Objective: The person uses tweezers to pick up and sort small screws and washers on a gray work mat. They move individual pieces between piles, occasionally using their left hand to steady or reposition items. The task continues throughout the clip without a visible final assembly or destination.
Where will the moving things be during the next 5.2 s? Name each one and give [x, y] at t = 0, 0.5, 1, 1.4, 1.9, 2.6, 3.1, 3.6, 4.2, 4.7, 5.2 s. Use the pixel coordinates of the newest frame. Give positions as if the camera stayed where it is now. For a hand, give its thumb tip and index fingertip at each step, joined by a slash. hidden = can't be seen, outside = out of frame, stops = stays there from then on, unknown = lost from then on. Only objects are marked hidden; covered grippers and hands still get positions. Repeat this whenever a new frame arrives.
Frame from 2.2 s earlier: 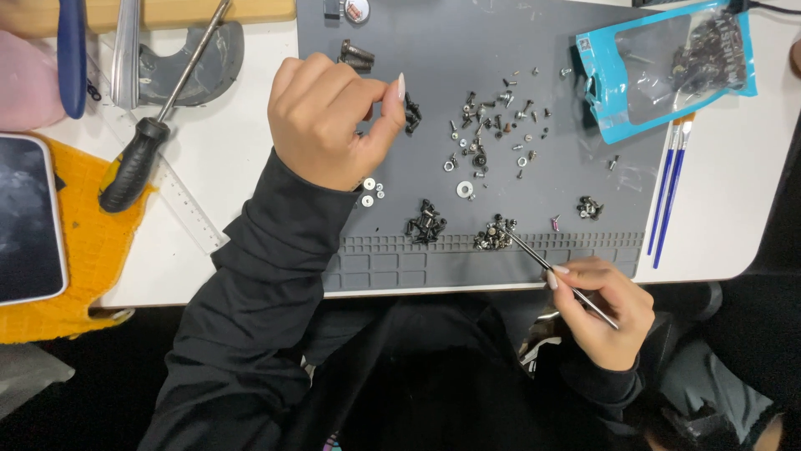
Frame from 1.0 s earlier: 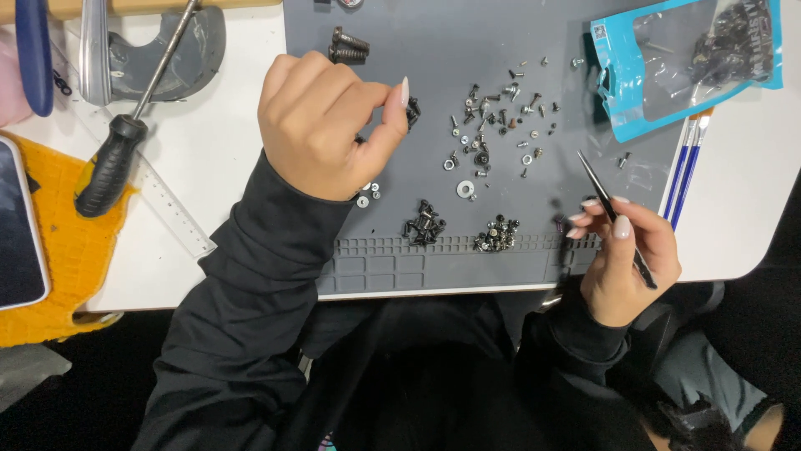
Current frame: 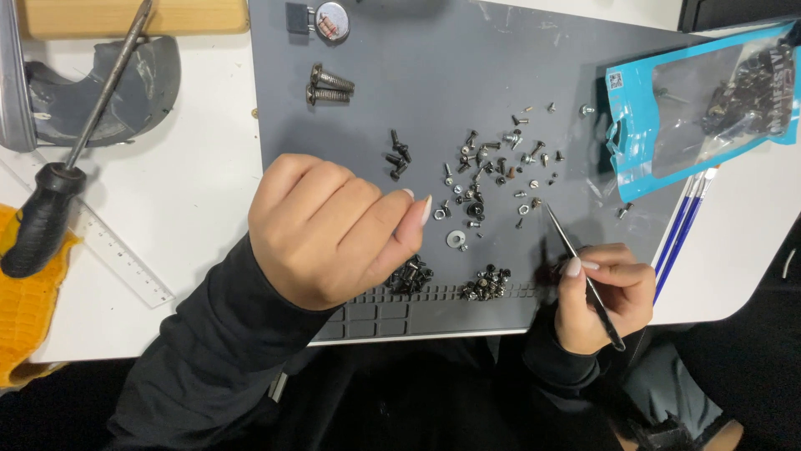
black metal tweezers: [584, 276] [575, 274] [576, 339] [549, 353] [606, 318] [610, 248] [590, 255] [609, 266] [596, 288] [610, 269] [605, 268]
small round-headed screw: [536, 202] [538, 201] [519, 271] [495, 291] hidden hidden hidden hidden hidden hidden hidden
short silver screw: [519, 193] [519, 193] [519, 193] [519, 193] [519, 193] [519, 193] [519, 193] [520, 226] [505, 273] hidden hidden
left hand: [413, 192]/[392, 212] [414, 185]/[391, 202] [409, 178]/[376, 208] [404, 170]/[369, 203] [399, 176]/[360, 214] [410, 186]/[359, 233] [406, 188]/[361, 225] [403, 176]/[354, 226] [399, 175]/[357, 213] stops
right hand: [575, 258]/[590, 277] [566, 253]/[580, 275] [563, 323]/[580, 337] [530, 334]/[544, 351] [596, 303]/[614, 316] [606, 249]/[613, 237] [583, 252]/[581, 241] [600, 261]/[601, 256] [579, 283]/[576, 280] [606, 261]/[606, 256] [603, 257]/[604, 259]

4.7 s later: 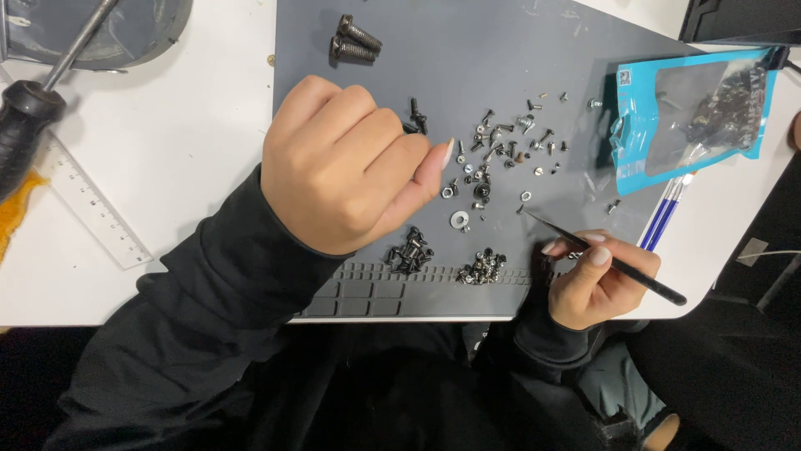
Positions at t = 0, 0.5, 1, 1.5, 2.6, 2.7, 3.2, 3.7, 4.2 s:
black metal tweezers: [606, 257] [602, 255] [602, 279] [590, 280] [595, 250] [595, 242] [581, 232] [574, 226] [617, 238]
tiny dark screw: [519, 209] [521, 209] [503, 267] hidden hidden hidden hidden hidden hidden
left hand: [437, 135]/[387, 171] [438, 135]/[388, 171] [430, 128]/[387, 161] [423, 105]/[380, 141] [432, 118]/[382, 157] [434, 119]/[382, 160] [432, 120]/[377, 166] [433, 120]/[380, 164] [430, 115]/[388, 154]
right hand: [605, 248]/[601, 245] [603, 244]/[600, 247] [606, 266]/[591, 271] [586, 265]/[578, 273] [601, 254]/[594, 238] [599, 246]/[595, 231] [588, 230]/[577, 223] [576, 223]/[566, 216] [641, 236]/[613, 233]

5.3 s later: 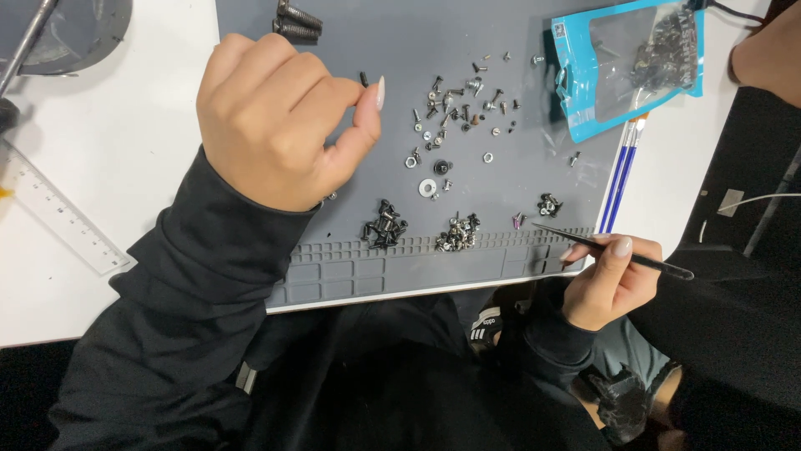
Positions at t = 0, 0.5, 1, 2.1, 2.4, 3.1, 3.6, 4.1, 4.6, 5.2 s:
black metal tweezers: [613, 249] [613, 255] [595, 250] [597, 221] [511, 186] [548, 196] [629, 244] [638, 241] [570, 154] [539, 144]
small silver screw: hidden hidden hidden hidden [429, 139] [461, 166] [556, 201] hidden hidden hidden
left hand: [363, 77]/[337, 112] [366, 78]/[337, 109] [363, 75]/[336, 110] [365, 70]/[325, 111] [364, 70]/[321, 119] [362, 69]/[322, 113] [361, 72]/[326, 113] [362, 73]/[322, 117] [362, 73]/[327, 119] [363, 75]/[329, 118]
right hand: [624, 242]/[602, 247] [623, 246]/[598, 251] [603, 239]/[579, 243] [605, 221]/[587, 213] [518, 190]/[507, 181] [556, 194]/[552, 191] [638, 236]/[625, 235] [650, 235]/[634, 232] [576, 150]/[567, 146] [541, 135]/[536, 134]

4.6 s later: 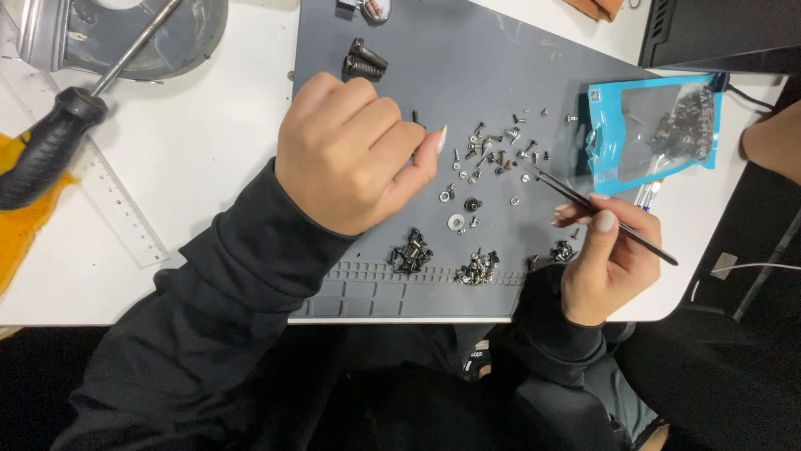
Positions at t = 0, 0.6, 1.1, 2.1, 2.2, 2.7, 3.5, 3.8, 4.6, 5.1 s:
black metal tweezers: [602, 214] [573, 201] [663, 266] [659, 290] [649, 280] [680, 293] [640, 179] [630, 180] [595, 150] [703, 305]
left hand: [431, 122]/[392, 158] [433, 124]/[395, 157] [435, 128]/[418, 137] [431, 122]/[414, 139] [432, 120]/[415, 138] [435, 121]/[416, 135] [423, 116]/[405, 135] [420, 111]/[401, 127] [411, 98]/[395, 118] [409, 99]/[386, 138]
right hand: [609, 212]/[599, 206] [576, 193]/[570, 190] [684, 267]/[653, 251] [670, 282]/[650, 279] [659, 271]/[642, 272] [693, 282]/[669, 278] [650, 184]/[637, 171] [640, 181]/[625, 172] [594, 139]/[585, 149] [727, 309]/[712, 308]

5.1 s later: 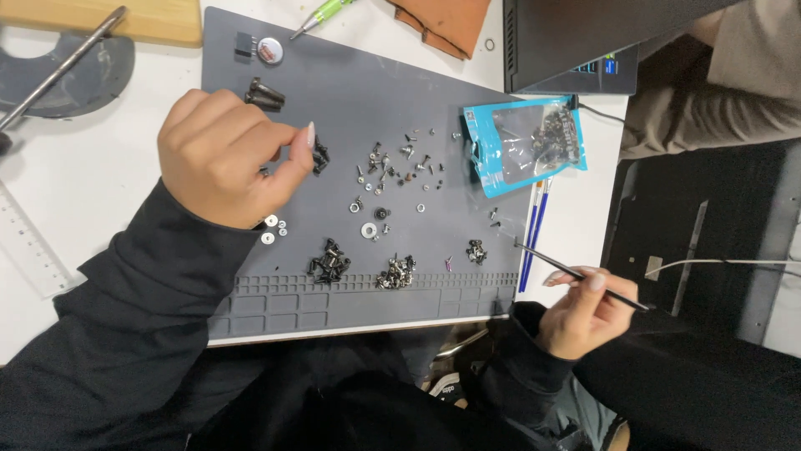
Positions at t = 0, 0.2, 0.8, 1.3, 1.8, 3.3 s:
black metal tweezers: [582, 277] [538, 286] [534, 283] [543, 291] [486, 290] [499, 240]
right hand: [598, 277]/[590, 280] [554, 286]/[542, 289] [540, 280]/[535, 281] [554, 289]/[546, 292] [500, 288]/[495, 290] [503, 239]/[503, 229]

